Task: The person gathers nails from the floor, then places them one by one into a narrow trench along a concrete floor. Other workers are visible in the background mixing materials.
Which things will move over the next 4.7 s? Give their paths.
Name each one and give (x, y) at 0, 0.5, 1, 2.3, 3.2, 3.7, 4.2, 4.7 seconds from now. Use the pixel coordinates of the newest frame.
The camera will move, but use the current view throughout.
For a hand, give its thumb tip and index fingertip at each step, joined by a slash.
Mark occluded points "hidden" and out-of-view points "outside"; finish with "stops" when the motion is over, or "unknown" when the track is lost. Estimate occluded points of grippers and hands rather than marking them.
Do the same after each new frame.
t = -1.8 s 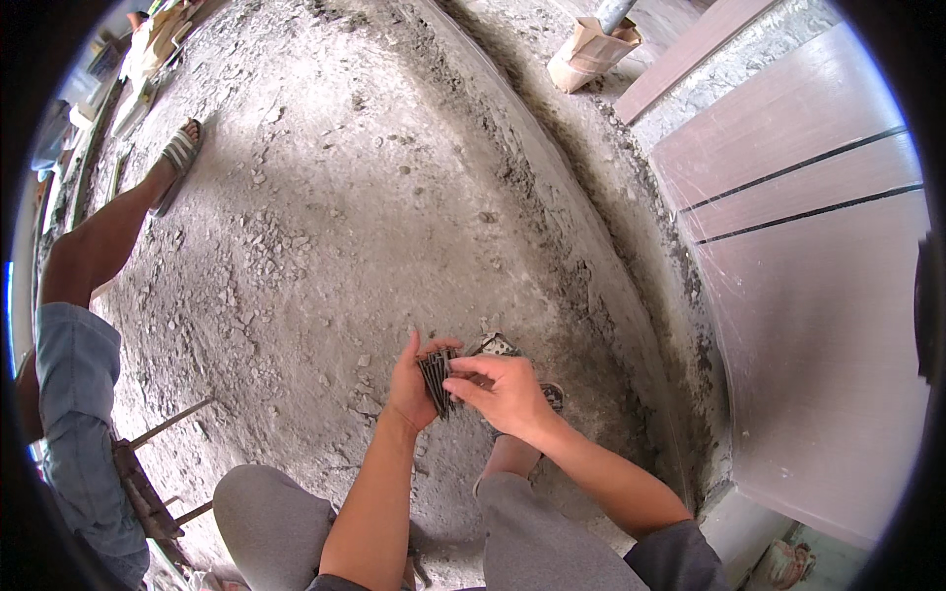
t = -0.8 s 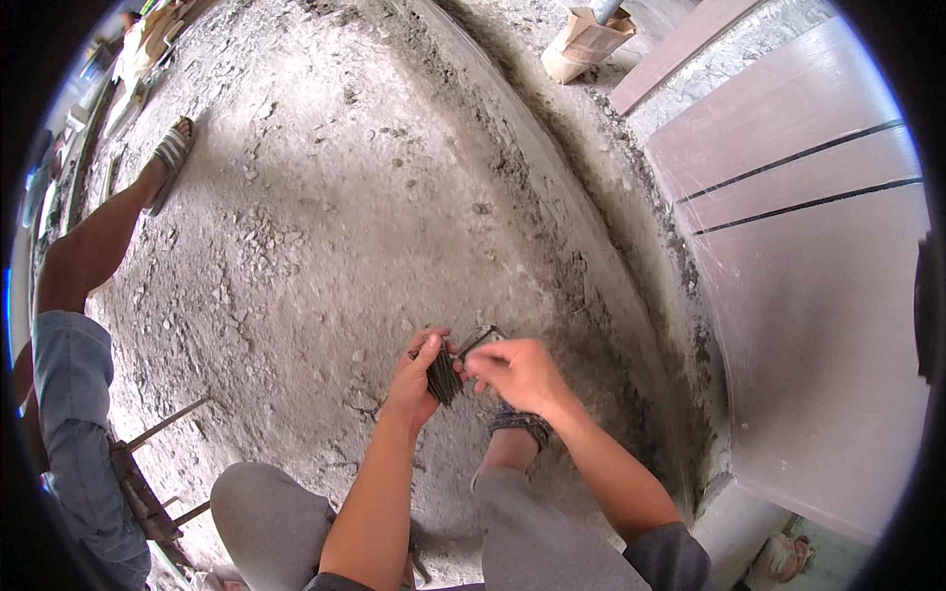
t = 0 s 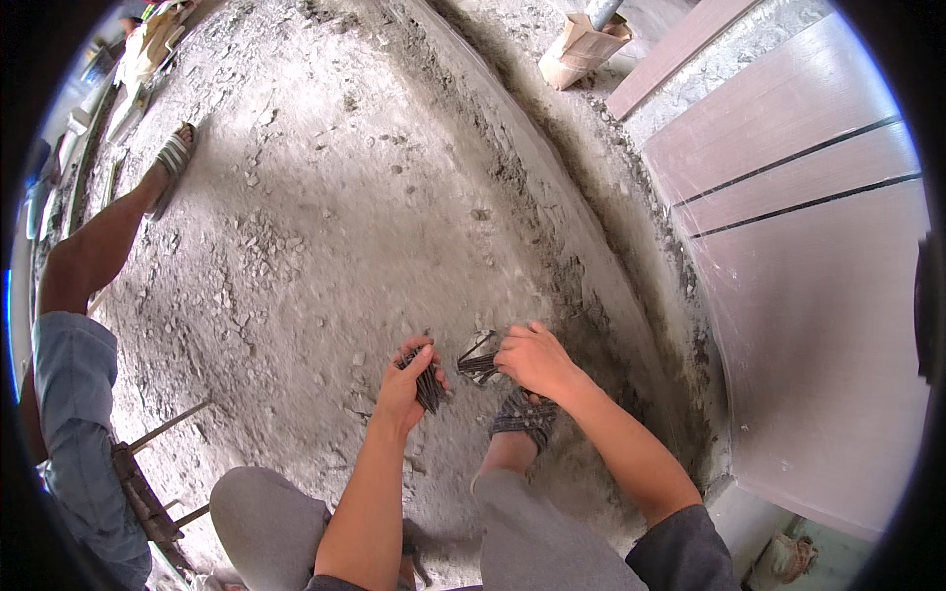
bundle of dark nails: (426, 381) (442, 379) (440, 368) (425, 380) (495, 356) (498, 355) (496, 345) (498, 365)
left hand: (427, 346)/(428, 340) (398, 337)/(446, 341) (413, 343)/(437, 332) (419, 345)/(424, 338) (486, 313)/(509, 318) (507, 318)/(512, 316) (508, 316)/(507, 314) (468, 297)/(526, 329)
right hand: (504, 367)/(504, 363) (467, 382)/(465, 376) (454, 385)/(462, 377) (489, 363)/(490, 354) (515, 351)/(510, 352) (527, 347)/(517, 342) (508, 352)/(529, 350) (527, 374)/(527, 364)

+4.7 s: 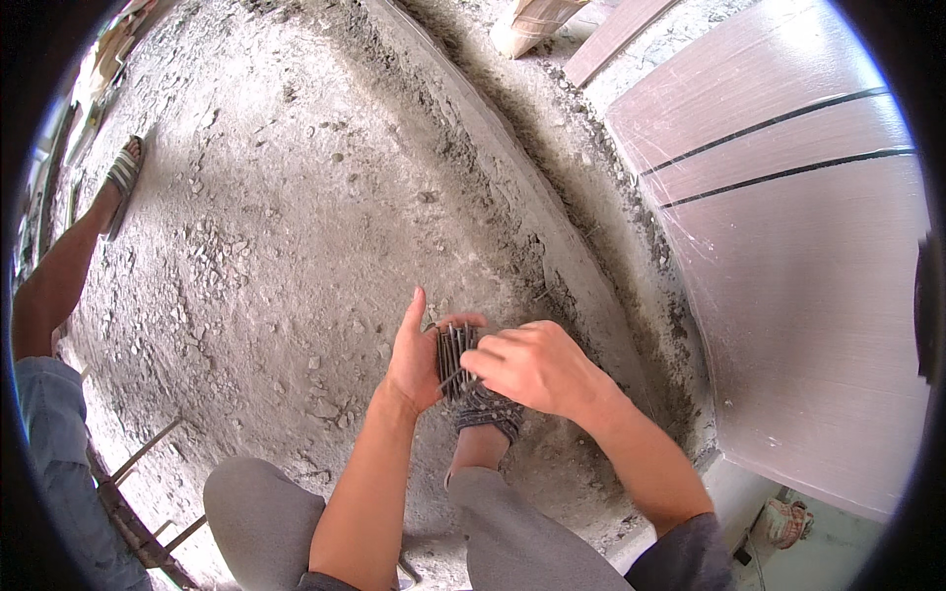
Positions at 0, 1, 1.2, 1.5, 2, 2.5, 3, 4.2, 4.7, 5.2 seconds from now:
bundle of dark nails: (455, 359) (457, 354) (456, 357) (454, 368) (454, 341) (440, 345) (474, 355) (369, 370) stops
left hand: (418, 289)/(483, 318) (424, 293)/(479, 315) (424, 294)/(479, 316) (440, 300)/(493, 324) (426, 302)/(470, 308) (403, 302)/(446, 298) (518, 364)/(497, 326) (381, 347)/(367, 334) stops
right hand: (485, 370)/(483, 360) (480, 360)/(475, 352) (480, 361)/(476, 347) (484, 382)/(461, 368) (457, 367)/(456, 354) (514, 352)/(497, 344) (497, 343)/(476, 322) (449, 355)/(443, 347) stops

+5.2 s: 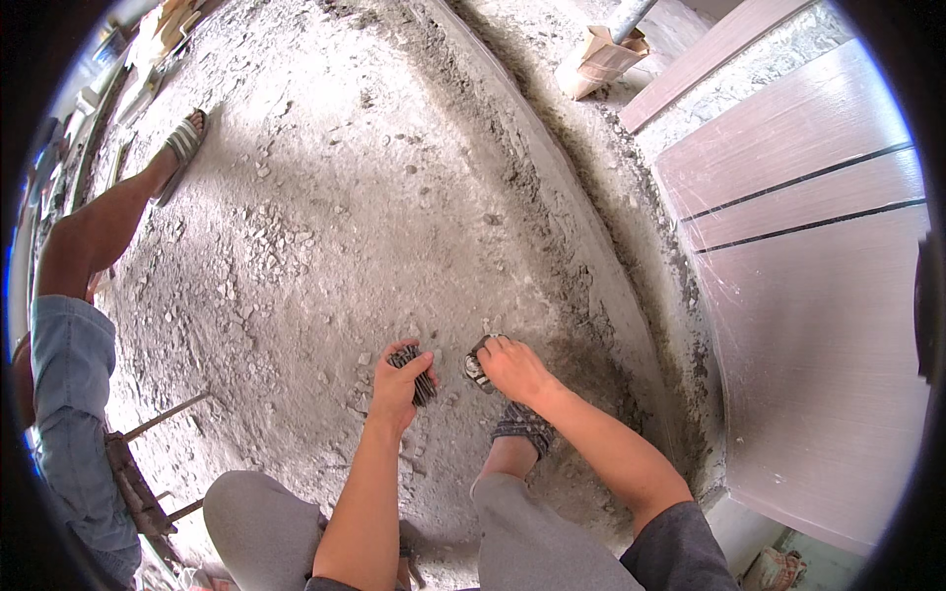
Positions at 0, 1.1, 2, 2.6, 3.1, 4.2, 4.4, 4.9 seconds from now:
bundle of dark nails: (415, 374) (444, 356) (468, 389) (460, 376) (438, 371) (440, 379) (440, 378) (438, 367)
left hand: (429, 354)/(416, 342) (416, 322)/(475, 335) (472, 356)/(490, 354) (447, 338)/(474, 338) (437, 337)/(444, 332) (402, 326)/(456, 339) (403, 324)/(455, 336) (397, 320)/(448, 327)
right hand: (492, 364)/(490, 357) (463, 387)/(449, 375) (497, 322)/(491, 318) (486, 319)/(488, 305) (494, 362)/(493, 354) (471, 355)/(466, 352) (469, 350)/(462, 347) (459, 385)/(455, 371)

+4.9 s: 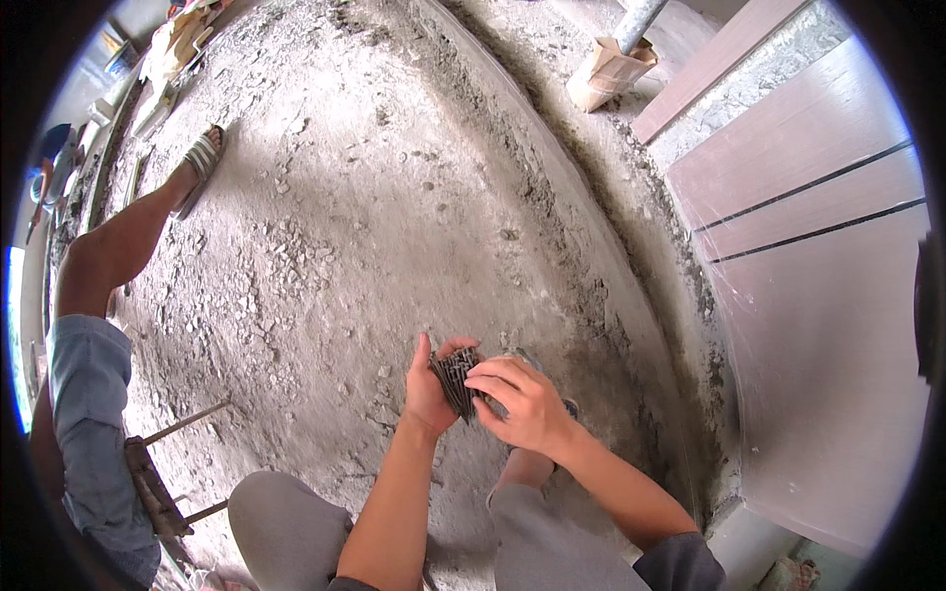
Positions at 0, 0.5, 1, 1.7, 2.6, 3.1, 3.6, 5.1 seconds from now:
bundle of dark nails: (457, 380) (457, 369) (471, 371) (467, 377) (443, 380) (450, 379) (466, 370) (497, 369)
left hand: (417, 334)/(467, 341) (415, 337)/(459, 329) (442, 341)/(475, 334) (430, 330)/(473, 335) (449, 355)/(445, 336) (423, 340)/(451, 336) (453, 335)/(490, 341) (499, 342)/(481, 333)
right hand: (477, 397)/(473, 384) (470, 404)/(483, 400) (490, 412)/(492, 407) (522, 343)/(529, 336) (508, 382)/(503, 377) (510, 368)/(508, 363) (485, 409)/(474, 402) (544, 360)/(511, 356)

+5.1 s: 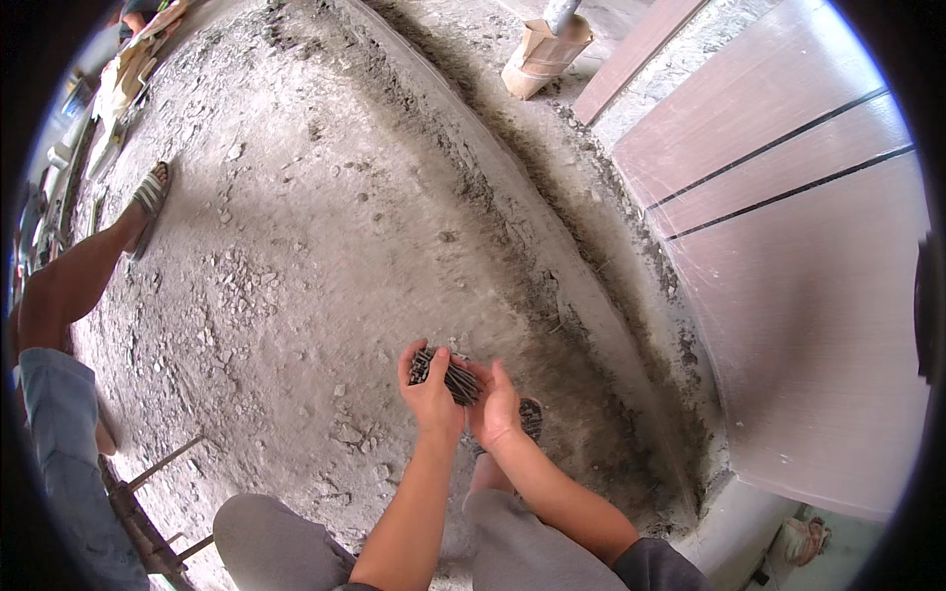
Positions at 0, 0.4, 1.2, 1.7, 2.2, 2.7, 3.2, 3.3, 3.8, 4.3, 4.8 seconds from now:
bundle of dark nails: (446, 377) (454, 372) (452, 379) (443, 387) (435, 385) (439, 386) (458, 386) (460, 378) (445, 378) (454, 383) (454, 394)
small round container: (426, 389) (426, 389) (426, 389) (426, 389) (426, 389) (426, 389) (446, 388) (449, 384) (447, 382) (468, 388) (466, 390)
left hand: (444, 349)/(426, 341) (480, 364)/(459, 346) (485, 378)/(465, 362) (415, 369)/(411, 346) (443, 378)/(434, 361) (414, 365)/(428, 348) (433, 360)/(443, 351) (436, 360)/(445, 350) (430, 382)/(423, 340) (435, 424)/(462, 351) (431, 419)/(455, 364)
right hand: (497, 360)/(464, 361) (487, 359)/(466, 354) (454, 404)/(455, 371) (452, 396)/(453, 372) (447, 388)/(443, 371) (448, 406)/(444, 364) (451, 406)/(454, 362) (453, 402)/(459, 359) (459, 404)/(458, 394) (449, 405)/(451, 398) (463, 360)/(468, 350)

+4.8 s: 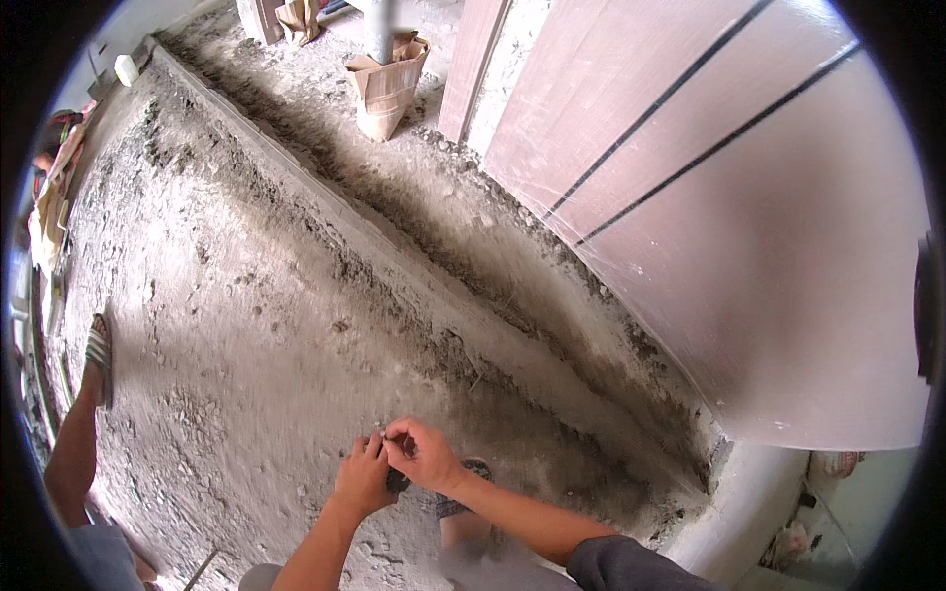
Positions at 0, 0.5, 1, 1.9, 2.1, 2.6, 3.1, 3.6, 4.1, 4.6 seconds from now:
bundle of dark nails: (398, 473) (329, 400) (246, 319) stops
small round container: (395, 477) (328, 406) (245, 324) (252, 318) stops
single long nail: (387, 439) (455, 427) (479, 421) (555, 437) (565, 378) (285, 266) (294, 240) (295, 239) (289, 238) (301, 235)
left hand: (391, 494)/(394, 441) (324, 442)/(322, 371) (243, 357)/(244, 294) (328, 343)/(323, 319) (234, 264)/(229, 264) (275, 274)/(294, 281) (279, 251)/(283, 257) (283, 250)/(284, 251) (287, 242)/(286, 245) (296, 240)/(294, 243)
right hand: (389, 446)/(391, 435) (469, 415)/(472, 401) (496, 406)/(499, 399) (582, 434)/(587, 432) (585, 381)/(597, 377) (290, 285)/(282, 267) (328, 299)/(325, 275) (398, 389)/(399, 372) (410, 396)/(415, 383) (412, 382)/(414, 370)

